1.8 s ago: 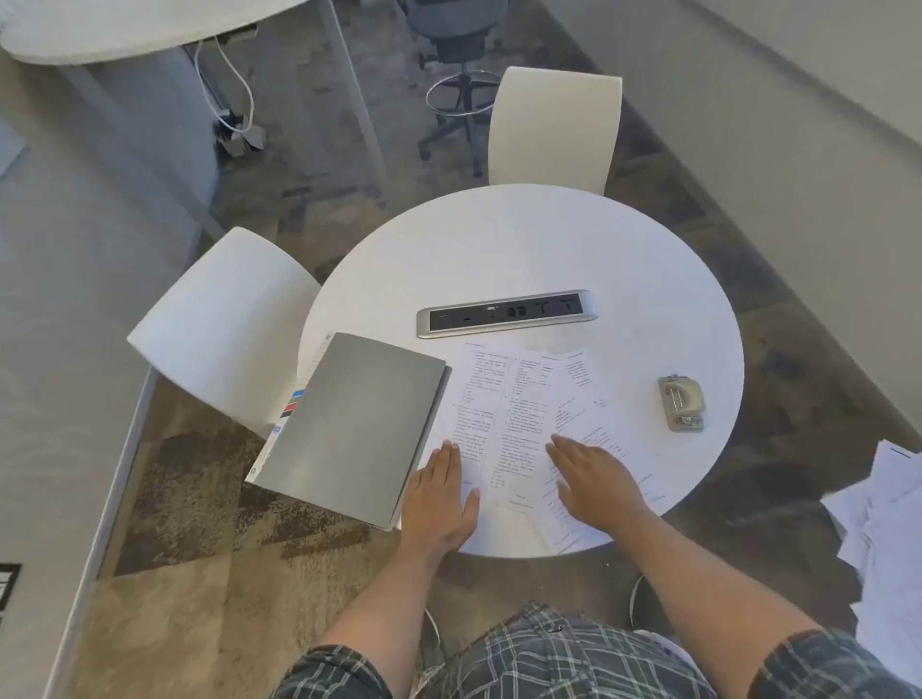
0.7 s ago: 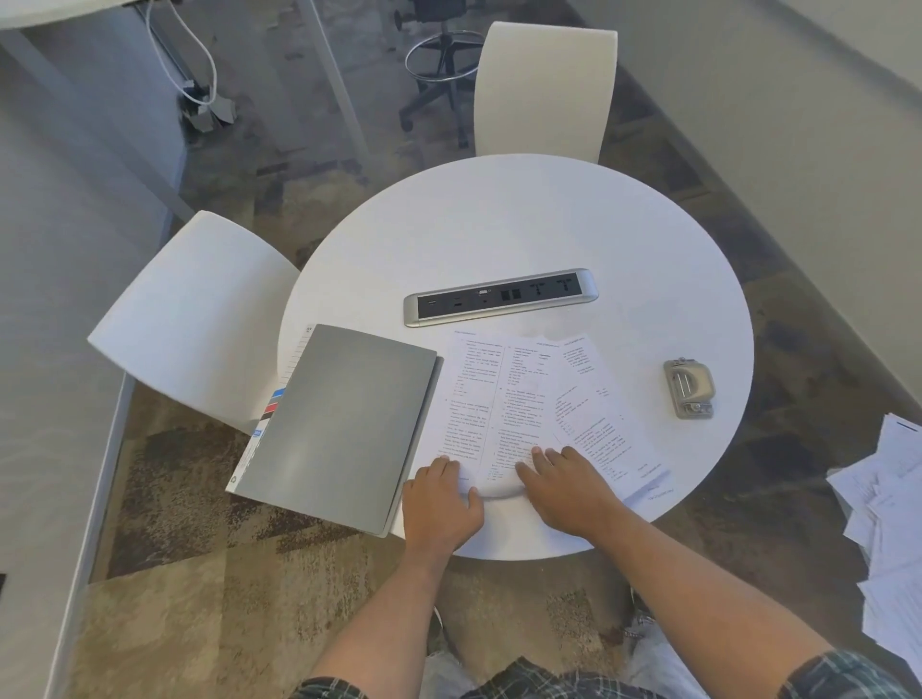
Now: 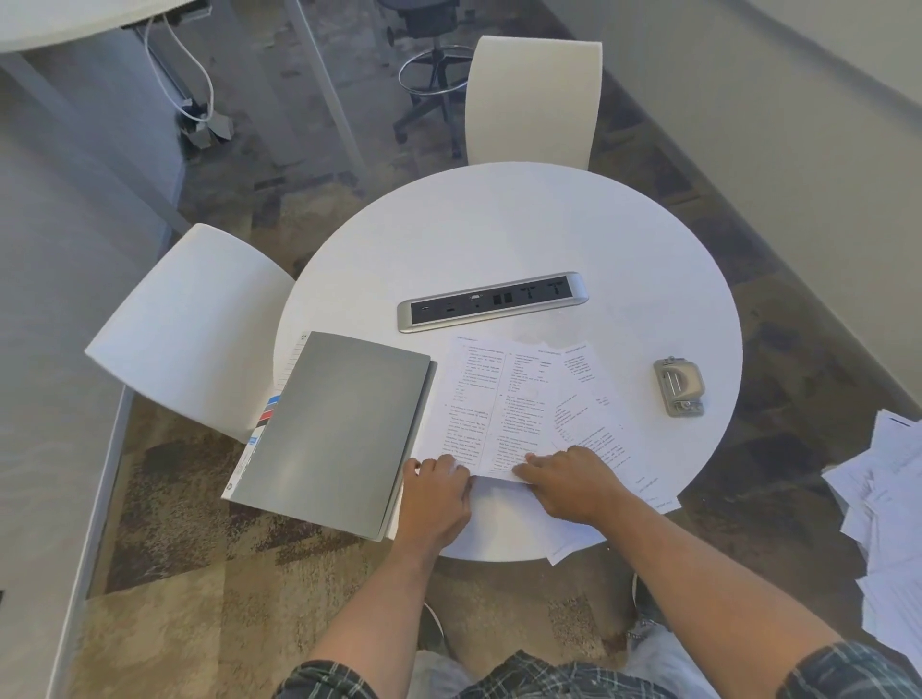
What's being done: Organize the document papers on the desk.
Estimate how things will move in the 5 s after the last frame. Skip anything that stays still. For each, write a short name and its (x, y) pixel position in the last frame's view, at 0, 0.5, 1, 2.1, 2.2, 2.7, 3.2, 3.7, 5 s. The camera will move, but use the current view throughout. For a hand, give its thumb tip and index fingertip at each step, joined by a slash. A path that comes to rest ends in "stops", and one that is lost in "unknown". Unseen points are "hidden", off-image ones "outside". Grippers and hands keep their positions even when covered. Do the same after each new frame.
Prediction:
printed document papers: (504, 415) (513, 418) (518, 443) (526, 453) (526, 452) (527, 452) (528, 445) (532, 428) (531, 430)
left hand: (466, 480)/(458, 483) (434, 414)/(438, 428) (451, 466)/(436, 443) (458, 472)/(430, 446) (460, 474)/(433, 447) (466, 476)/(440, 452) (465, 481)/(438, 452) (467, 474)/(461, 461) (504, 451)/(498, 437)
right hand: (523, 480)/(519, 465) (576, 419)/(562, 407) (600, 433)/(606, 410) (595, 449)/(625, 429) (596, 450)/(623, 431) (603, 448)/(628, 414) (609, 448)/(620, 430) (615, 430)/(611, 424) (560, 436)/(576, 406)

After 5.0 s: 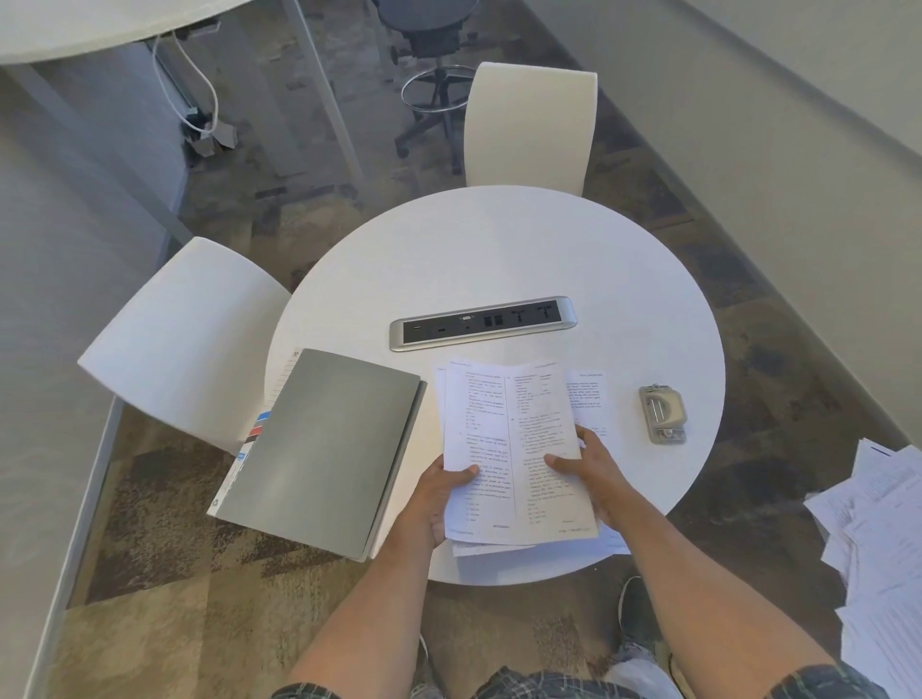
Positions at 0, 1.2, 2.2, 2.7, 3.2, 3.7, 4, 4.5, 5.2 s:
printed document papers: (516, 454) (508, 478) (518, 466) (515, 452) (527, 361) (527, 400) (525, 388) (516, 410) (518, 440)
left hand: (488, 476)/(483, 460) (465, 484)/(462, 473) (481, 472)/(479, 463) (486, 436)/(461, 425) (489, 390)/(480, 366) (491, 418)/(478, 387) (495, 416)/(481, 387) (485, 424)/(479, 419) (472, 448)/(473, 455)
right hand: (543, 462)/(561, 432) (599, 471)/(625, 462) (575, 424)/(551, 434) (559, 449)/(556, 425) (548, 382)/(550, 355) (548, 414)/(552, 387) (548, 426)/(552, 400) (553, 419)/(560, 407) (525, 434)/(539, 412)

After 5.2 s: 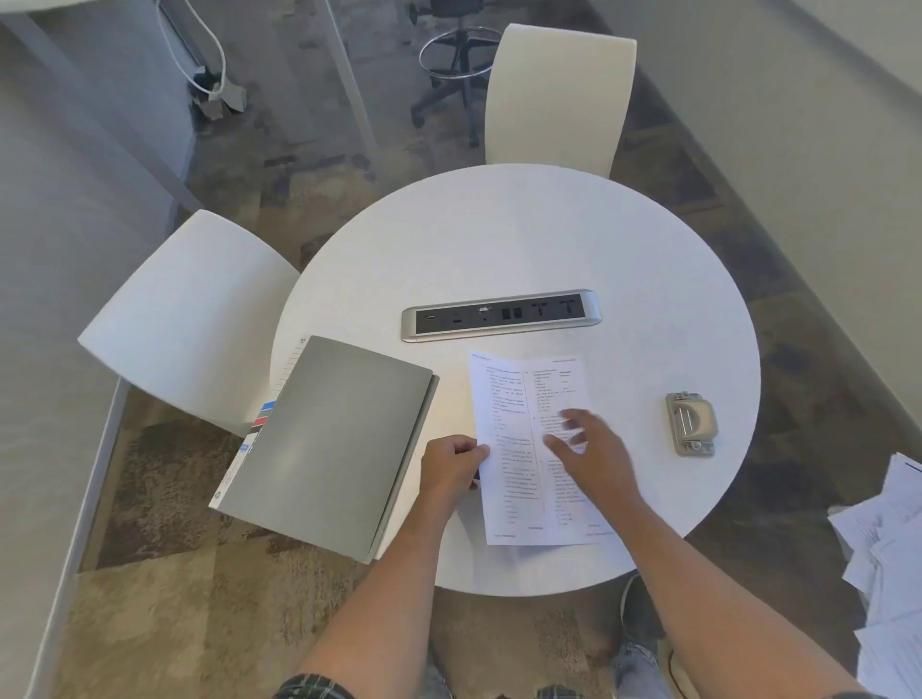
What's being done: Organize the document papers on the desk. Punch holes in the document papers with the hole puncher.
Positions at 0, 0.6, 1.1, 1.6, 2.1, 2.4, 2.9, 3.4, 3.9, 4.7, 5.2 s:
printed document papers: (536, 447) (553, 418) (558, 448) (541, 459) (532, 461) (532, 463) (524, 459) (529, 462) stops
metal hole puncher: (691, 424) (691, 424) (691, 424) (691, 424) (691, 422) (679, 426) (628, 440) (611, 447) (605, 449) stops
left hand: (486, 453)/(488, 461) (512, 424)/(498, 429) (523, 452)/(534, 461) (497, 461)/(494, 455) (470, 454)/(465, 471) (466, 463)/(468, 476) (459, 468)/(463, 475) (464, 468)/(469, 470) (471, 465)/(478, 471) (473, 464)/(466, 463) (475, 465)/(465, 468)
right hand: (544, 441)/(560, 417) (581, 439)/(571, 410) (599, 453)/(586, 420) (623, 443)/(628, 430) (696, 417)/(712, 405) (693, 425)/(701, 412) (639, 431)/(645, 428) (614, 436)/(621, 437) (617, 435)/(616, 438) (607, 442)/(629, 459) (610, 443)/(643, 461)

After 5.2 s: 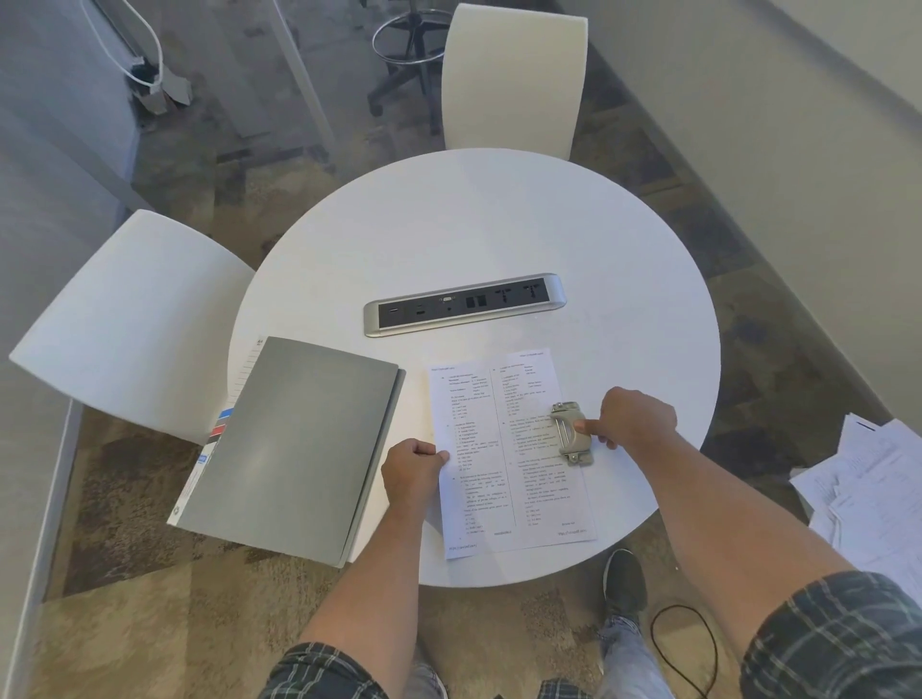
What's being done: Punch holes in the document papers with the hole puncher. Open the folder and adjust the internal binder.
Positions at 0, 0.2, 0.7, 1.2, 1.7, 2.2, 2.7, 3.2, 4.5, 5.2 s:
printed document papers: (506, 451) (506, 449) (507, 447) (509, 449) (510, 448) (543, 445) (567, 426) (564, 435) stops
metal hole puncher: (572, 432) (571, 432) (571, 433) (596, 419) (641, 398) stops
gray ring binder folder: (291, 445) (291, 445) (291, 445) (291, 445) (291, 445) (291, 445) (291, 445) (293, 446) (314, 445) (389, 431)
left hand: (446, 457)/(436, 461) (446, 455)/(436, 460) (446, 454)/(436, 458) (445, 457)/(436, 459) (445, 455)/(437, 458) (479, 451)/(469, 452) (492, 439)/(494, 432) (381, 439)/(388, 426) (292, 456)/(228, 441) (351, 464)/(306, 446)
right hand: (578, 424)/(611, 440) (578, 421)/(607, 427) (576, 426)/(607, 436) (607, 412)/(622, 412) (677, 392)/(670, 392) (552, 480)/(543, 434) (568, 463)/(567, 413) (465, 465)/(453, 430) (383, 483)/(386, 456) (447, 445)/(473, 421)

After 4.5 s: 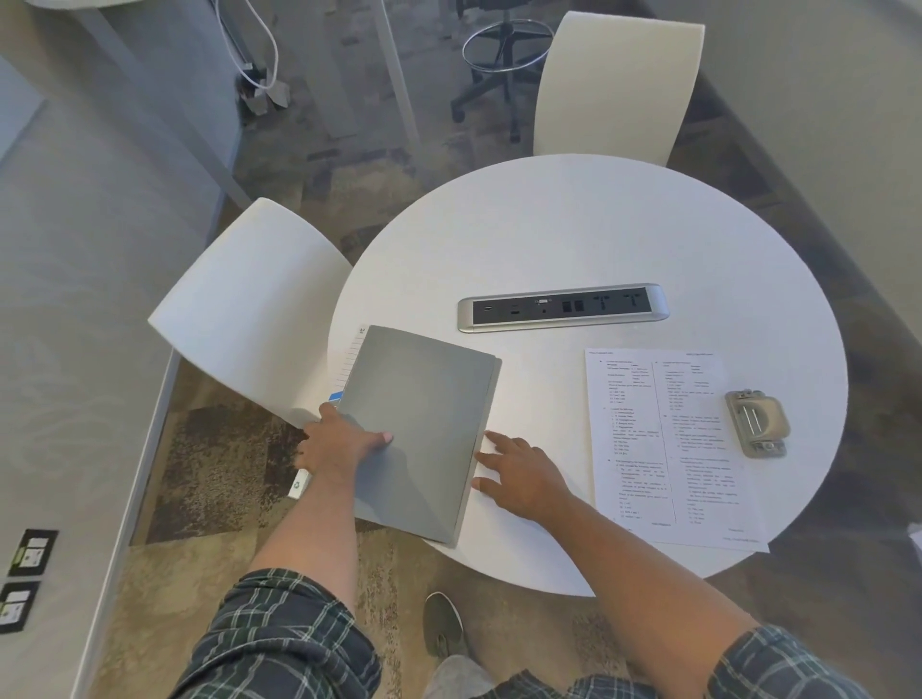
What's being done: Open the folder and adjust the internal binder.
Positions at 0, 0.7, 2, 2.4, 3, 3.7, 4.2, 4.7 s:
gray ring binder folder: (406, 431) (481, 427) (546, 438) (544, 435) (511, 443) (507, 445) (483, 439) (477, 438)
left hand: (391, 439)/(332, 418) (448, 453)/(405, 431) (471, 454)/(461, 472) (474, 446)/(477, 469) (420, 496)/(416, 478) (510, 560)/(502, 541) (470, 508)/(454, 455) (487, 493)/(457, 452)
right hand: (475, 476)/(476, 451) (541, 447)/(566, 426) (603, 412)/(587, 418) (518, 456)/(505, 459) (434, 464)/(475, 440) (447, 481)/(487, 451) (505, 482)/(495, 447) (514, 476)/(500, 447)

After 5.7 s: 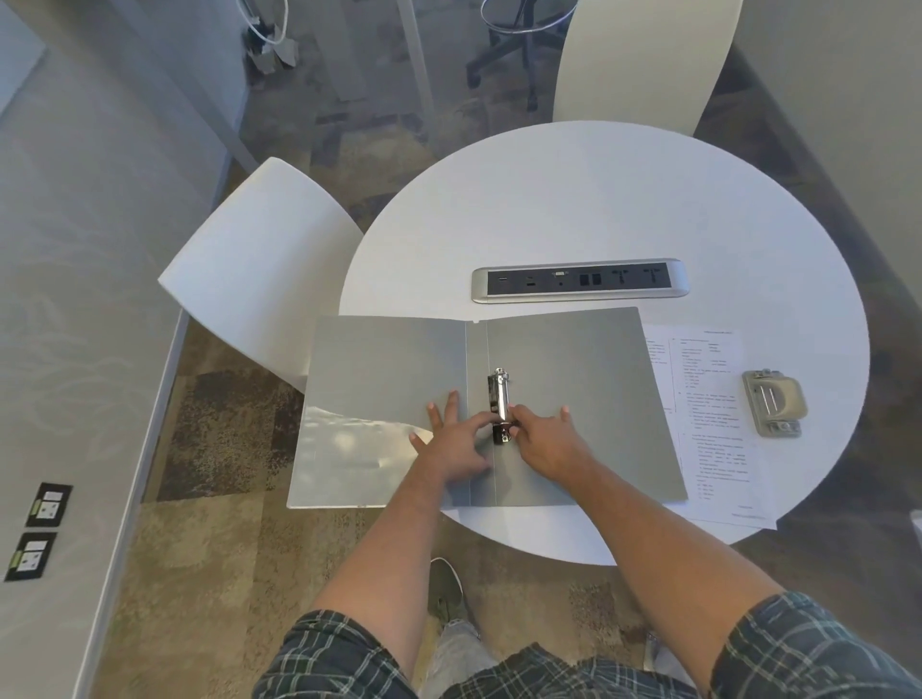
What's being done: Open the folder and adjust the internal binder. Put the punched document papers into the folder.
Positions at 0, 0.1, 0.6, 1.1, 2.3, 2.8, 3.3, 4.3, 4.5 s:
left hand: (483, 466)/(502, 419) (483, 463)/(501, 421) (498, 451)/(506, 433) (505, 448)/(501, 438) (502, 461)/(495, 440) (502, 469)/(489, 440) (539, 471)/(517, 412) (563, 494)/(564, 438) (562, 492)/(561, 438)
right hand: (520, 425)/(514, 417) (520, 424)/(515, 418) (522, 424)/(513, 423) (512, 430)/(511, 425) (522, 452)/(516, 422) (515, 470)/(504, 419) (555, 458)/(550, 407) (686, 456)/(772, 460) (690, 454)/(766, 466)

